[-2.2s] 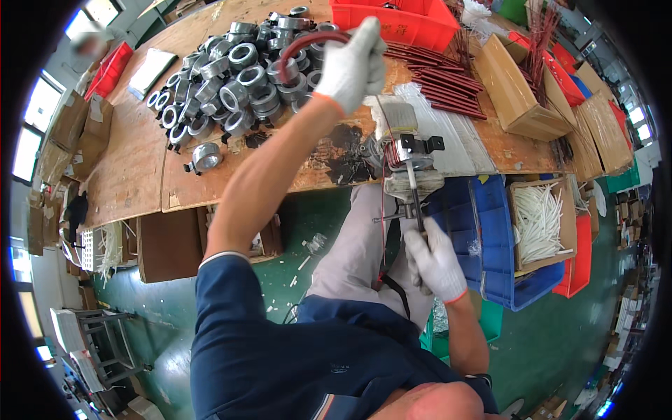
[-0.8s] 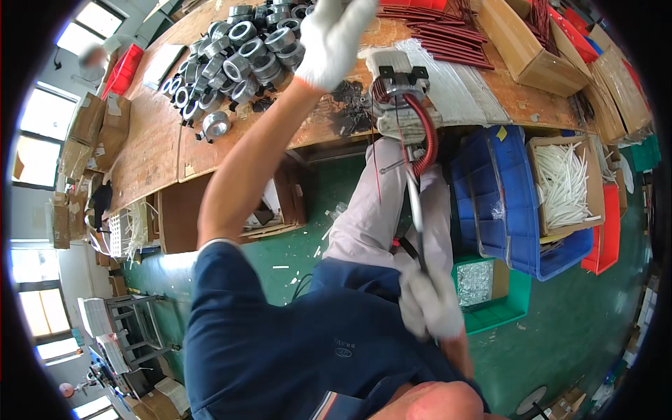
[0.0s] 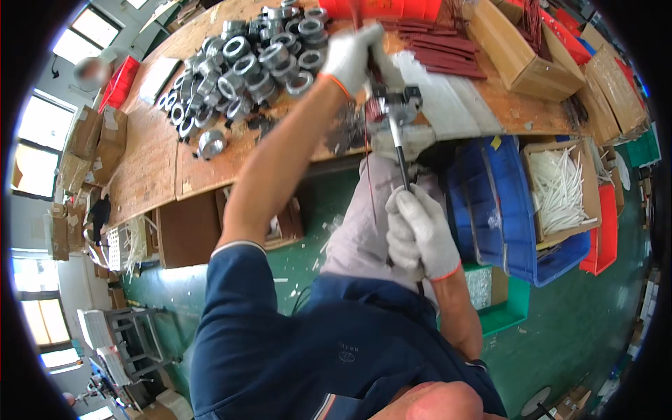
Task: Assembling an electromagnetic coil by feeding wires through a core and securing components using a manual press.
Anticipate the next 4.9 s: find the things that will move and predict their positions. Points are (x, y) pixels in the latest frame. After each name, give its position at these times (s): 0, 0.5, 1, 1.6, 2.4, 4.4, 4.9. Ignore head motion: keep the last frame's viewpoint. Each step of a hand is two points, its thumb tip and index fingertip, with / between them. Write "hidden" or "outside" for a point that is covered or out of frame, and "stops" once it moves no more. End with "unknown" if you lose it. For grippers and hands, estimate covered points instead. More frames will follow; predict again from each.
red coiled wire: (357, 19) (430, 156) (404, 138) outside outside (382, 6) (355, 9)
black hook tool with white tip: (402, 166) (423, 223) (406, 218) (397, 157) (403, 176) hidden (397, 179)
left hand: (379, 21)/(375, 35) (417, 128)/(394, 114) (374, 12)/(381, 21) (406, 18)/(390, 30) (421, 17)/(403, 31) (377, 22)/(378, 41) (369, 16)/(370, 39)
right hand: (402, 210)/(399, 216) (417, 247)/(418, 252) (403, 256)/(403, 267) (397, 187)/(395, 195) (401, 205)/(401, 217) (383, 299)/(384, 295) (398, 202)/(395, 213)

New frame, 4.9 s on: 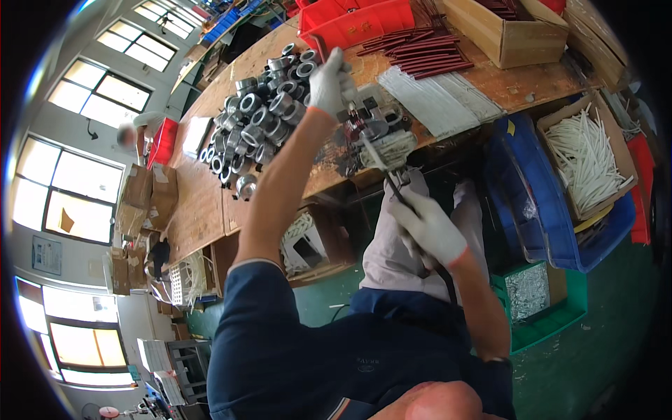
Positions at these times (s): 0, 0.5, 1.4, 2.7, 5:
red coiled wire: (319, 46) (466, 223) hidden (468, 101) (473, 158)
black hook tool with white tip: (391, 183) (446, 272) (501, 296) (419, 214) (436, 250)
left hand: (333, 48)/(342, 67) (425, 212)/(432, 154) (419, 230)/(409, 185) (460, 95)/(444, 90) (437, 196)/(427, 163)
right hand: (394, 204)/(397, 215) (439, 297)/(438, 308) (498, 328)/(489, 335) (426, 243)/(428, 240) (428, 269)/(430, 262)

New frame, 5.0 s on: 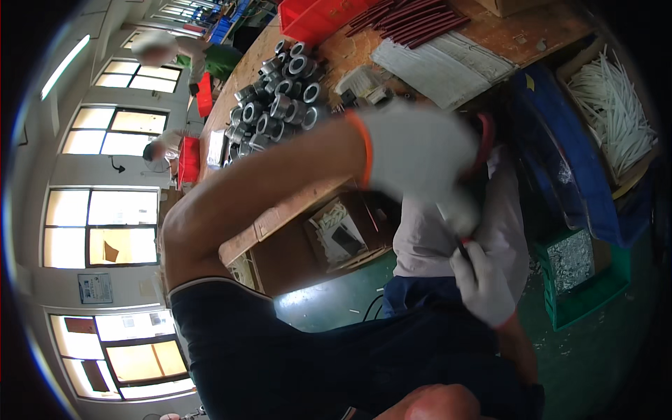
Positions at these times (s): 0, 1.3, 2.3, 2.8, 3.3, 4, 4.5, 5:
red coiled wire: (486, 136) (394, 170) (469, 108) (394, 81) (335, 70) (350, 69) (492, 167) hidden
black hook tool with white tip: (460, 244) (441, 254) (435, 211) (447, 261) (383, 153) (385, 156) (470, 228) (408, 207)
left hand: (447, 192)/(435, 150) (362, 85)/(351, 72) (477, 103)/(439, 91) (400, 152)/(388, 107) (347, 74)/(351, 86) (345, 88)/(335, 93) (483, 170)/(454, 144) (325, 95)/(315, 81)
right hand: (452, 266)/(454, 258) (443, 264)/(429, 283) (445, 245)/(446, 235) (441, 280)/(436, 299) (390, 191)/(385, 202) (387, 178)/(386, 197) (473, 255)/(480, 251) (428, 233)/(413, 254)

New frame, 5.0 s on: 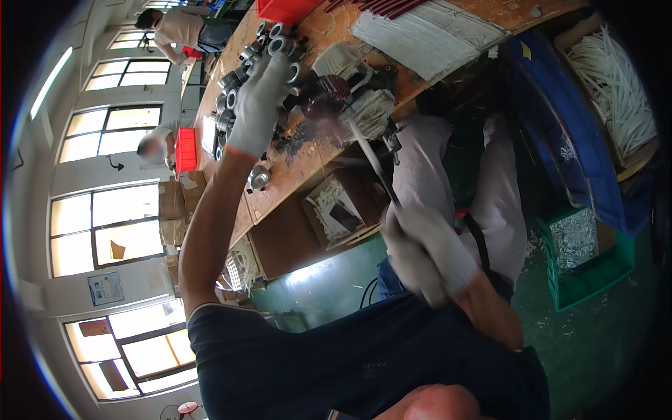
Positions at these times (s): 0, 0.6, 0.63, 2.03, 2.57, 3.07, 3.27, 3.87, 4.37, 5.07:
red coiled wire: hidden hidden hidden (283, 226) (283, 226) (331, 260) (290, 233) (278, 21) (483, 197) (293, 14)
black hook tool with white tip: (391, 193) (422, 142) (425, 138) (463, 138) (446, 120) (472, 97) (487, 164) (410, 128) (456, 269) (388, 126)
metal ring core with wire windings: (328, 101) hidden hidden (351, 89) (351, 89) (339, 97) stops
metal vise handle: (394, 145) hidden hidden (404, 148) (381, 164) hidden hidden hidden (372, 164) (372, 164)
left hand: (299, 77)/(290, 63) (408, 89)/(397, 78) (407, 87)/(398, 76) (368, 93)/(338, 67) (374, 97)/(338, 65) (391, 230)/(348, 200) (306, 193)/(292, 173) (318, 7)/(341, 7) (330, 70)/(325, 42) (313, 5)/(329, 16)
right hand: (413, 220)/(397, 243) (389, 153)/(388, 153) (391, 152)/(391, 153) (431, 140)/(424, 152) (425, 131)/(422, 145) (457, 136)/(458, 147) (477, 182)/(478, 176) (410, 161)/(413, 154) (443, 292)/(446, 289) (394, 165)/(401, 168)

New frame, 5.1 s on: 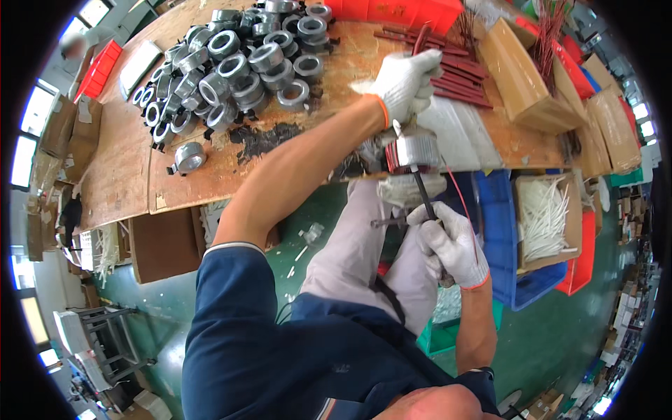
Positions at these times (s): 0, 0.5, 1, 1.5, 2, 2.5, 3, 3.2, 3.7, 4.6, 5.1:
red coiled wire: (422, 40) (420, 301) (394, 40) (426, 60) (463, 263) (425, 50) (422, 142) (413, 29) (432, 290) (461, 132) (408, 253)
black hook tool with white tip: (422, 193) (420, 200) (419, 206) (417, 213) (423, 316) (413, 184) (420, 255) (410, 193) (425, 296) (414, 249) (407, 297)
left hand: (433, 47)/(432, 66) (411, 262)/(428, 235) (401, 54)/(400, 59) (434, 82)/(409, 80) (406, 244)/(442, 228) (426, 65)/(422, 69) (448, 196)/(454, 188) (430, 58)/(419, 64) (424, 256)/(460, 237) (479, 174)/(475, 152) (436, 156)/(445, 117)
right hand: (418, 230)/(412, 231) (412, 302)/(412, 299) (412, 344)/(411, 340) (416, 243)/(407, 250) (407, 335)/(405, 334) (411, 222)/(405, 226) (408, 282)/(405, 282) (405, 223)/(403, 230) (409, 316)/(407, 315) (402, 277)/(400, 280) (396, 322)/(394, 321)

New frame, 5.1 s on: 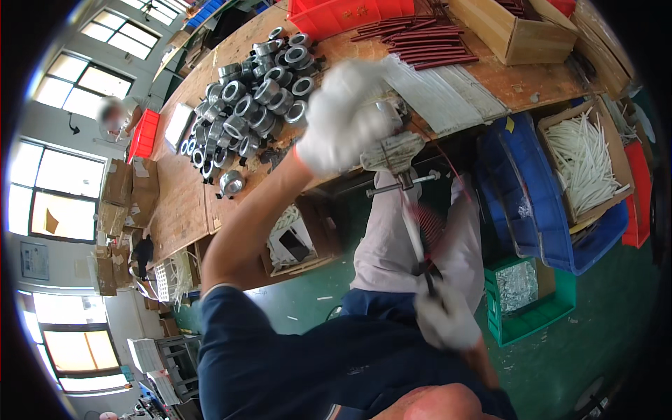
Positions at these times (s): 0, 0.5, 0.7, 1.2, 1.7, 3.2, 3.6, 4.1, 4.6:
red coiled wire: (430, 231) (370, 56) (367, 49) (358, 29) (455, 221) (442, 252) (348, 59) (328, 58) (364, 190)
black hook tool with white tip: (426, 273) (390, 157) (404, 211) (393, 171) (438, 293) (440, 306) (381, 161) (404, 229) hidden
left hand: (390, 122)/(390, 85) (371, 55)/(369, 60) (377, 68)/(369, 60) (377, 48)/(372, 53) (424, 249)/(426, 198) (418, 255)/(420, 209) (366, 58)/(362, 68) (343, 65)/(342, 68) (374, 91)/(377, 93)
right hand: (417, 300)/(416, 300) (392, 190)/(392, 199) (401, 254)/(399, 262) (397, 193)/(395, 203) (429, 297)/(427, 301) (432, 322)/(433, 324) (384, 187)/(383, 199) (402, 250)/(401, 261) (420, 344)/(414, 341)

